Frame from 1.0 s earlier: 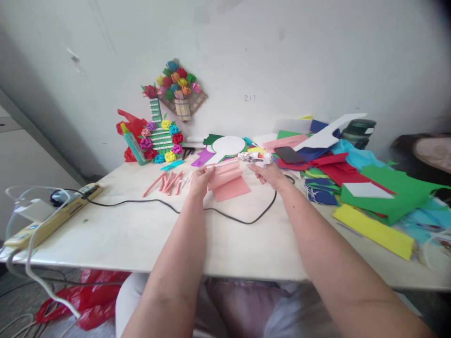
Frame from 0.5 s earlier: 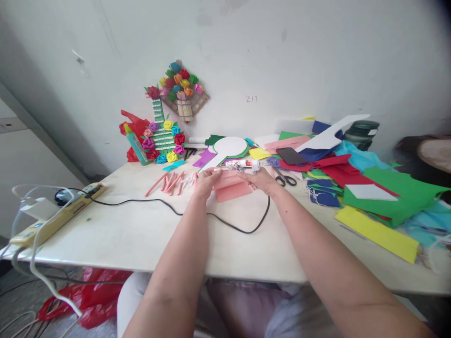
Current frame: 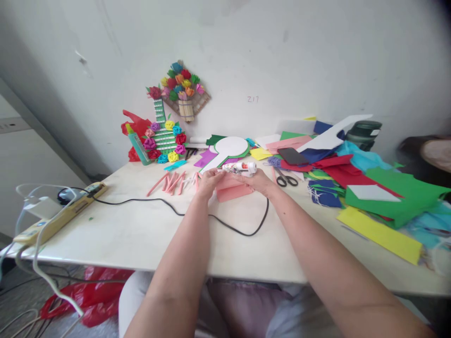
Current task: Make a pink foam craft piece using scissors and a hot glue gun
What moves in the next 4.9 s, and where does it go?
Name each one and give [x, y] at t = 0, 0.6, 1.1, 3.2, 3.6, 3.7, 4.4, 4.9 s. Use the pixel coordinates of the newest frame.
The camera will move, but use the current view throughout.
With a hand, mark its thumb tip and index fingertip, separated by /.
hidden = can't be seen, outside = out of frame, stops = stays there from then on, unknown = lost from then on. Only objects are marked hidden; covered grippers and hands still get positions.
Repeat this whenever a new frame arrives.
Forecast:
white hot glue gun: [244, 169] [244, 169] [243, 169] [246, 167] [245, 168] [245, 169] [253, 164] [248, 167]
right hand: [234, 179]/[238, 179] [235, 178]/[238, 177] [235, 178]/[239, 177] [237, 177]/[241, 178] [236, 178]/[240, 179] [236, 179]/[240, 179] [242, 172]/[247, 173] [240, 174]/[244, 176]

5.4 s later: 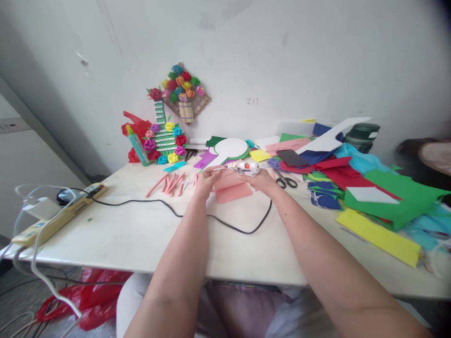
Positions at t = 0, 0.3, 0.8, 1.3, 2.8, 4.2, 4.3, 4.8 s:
white hot glue gun: [246, 168] [245, 169] [245, 169] [263, 165] hidden hidden hidden hidden
left hand: [223, 171]/[225, 168] [224, 171]/[225, 168] [223, 171]/[224, 168] [217, 169]/[218, 166] [224, 174]/[225, 173] [222, 170]/[224, 175] [225, 171]/[225, 178] [229, 181]/[227, 179]
right hand: [239, 177]/[243, 178] [238, 178]/[241, 177] [237, 178]/[242, 179] [254, 170]/[261, 170] [245, 175]/[241, 171] [244, 180]/[243, 179] stops

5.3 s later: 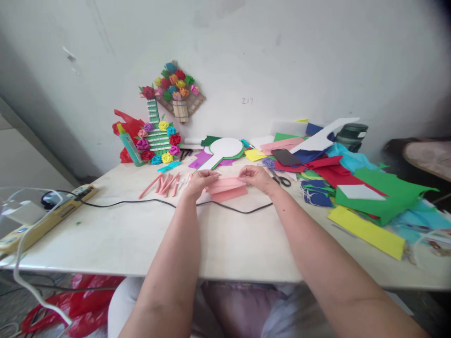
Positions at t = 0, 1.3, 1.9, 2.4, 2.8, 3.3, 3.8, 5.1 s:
left hand: [220, 176]/[218, 178] [221, 176]/[219, 177] [220, 172]/[221, 178] [229, 181]/[225, 183] [219, 180]/[218, 175] [223, 176]/[221, 178] [224, 177]/[221, 179] [228, 177]/[225, 180]
right hand: [240, 180]/[240, 177] [252, 155]/[246, 169] [234, 179]/[248, 184] [235, 179]/[246, 185] [240, 174]/[251, 181] [237, 176]/[248, 182] [238, 176]/[252, 181] [232, 179]/[229, 179]

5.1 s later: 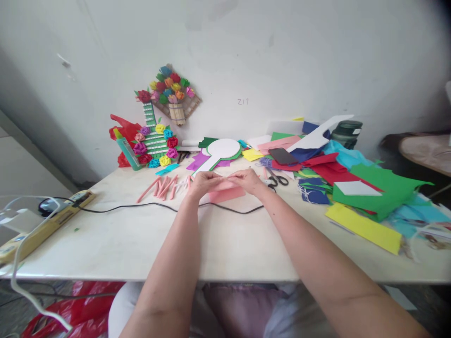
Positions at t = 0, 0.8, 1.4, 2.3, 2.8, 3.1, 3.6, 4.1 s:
left hand: [225, 178]/[222, 181] [224, 179]/[222, 180] [224, 178]/[221, 180] [217, 173]/[214, 175] [218, 174]/[215, 176] [217, 174]/[216, 174] stops
right hand: [229, 179]/[226, 180] [229, 177]/[228, 182] [229, 180]/[226, 180] [240, 163]/[232, 169] [233, 175]/[232, 174] [235, 174]/[234, 171] stops

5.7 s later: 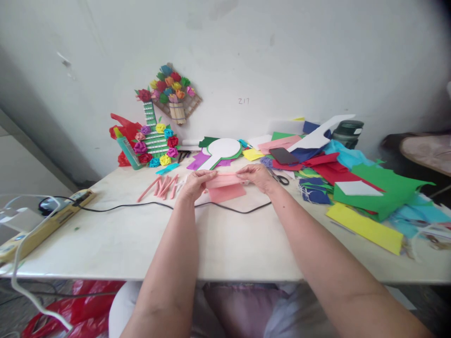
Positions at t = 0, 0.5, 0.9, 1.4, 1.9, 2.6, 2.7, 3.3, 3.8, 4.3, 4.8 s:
left hand: [215, 176]/[216, 174] [217, 177]/[217, 173] [217, 177]/[216, 173] [220, 179]/[219, 178] [218, 177]/[217, 177] [217, 178]/[216, 175] [217, 178]/[216, 175] [217, 178]/[216, 175] [217, 178]/[216, 176] [220, 180]/[220, 174] [229, 183]/[223, 187]

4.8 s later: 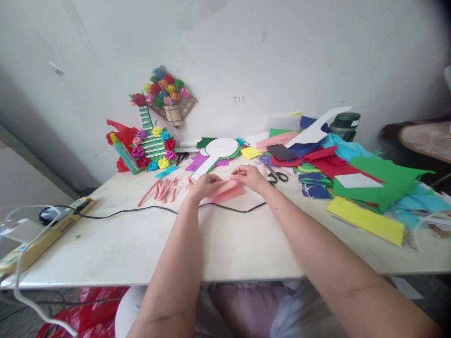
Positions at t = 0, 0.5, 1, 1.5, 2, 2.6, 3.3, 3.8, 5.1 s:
left hand: [227, 183]/[222, 187] [227, 183]/[220, 187] [229, 184]/[222, 187] [219, 177]/[218, 178] [217, 178]/[216, 177] [219, 179]/[218, 179] [218, 178]/[214, 179] [217, 176]/[214, 177] [224, 180]/[222, 181]

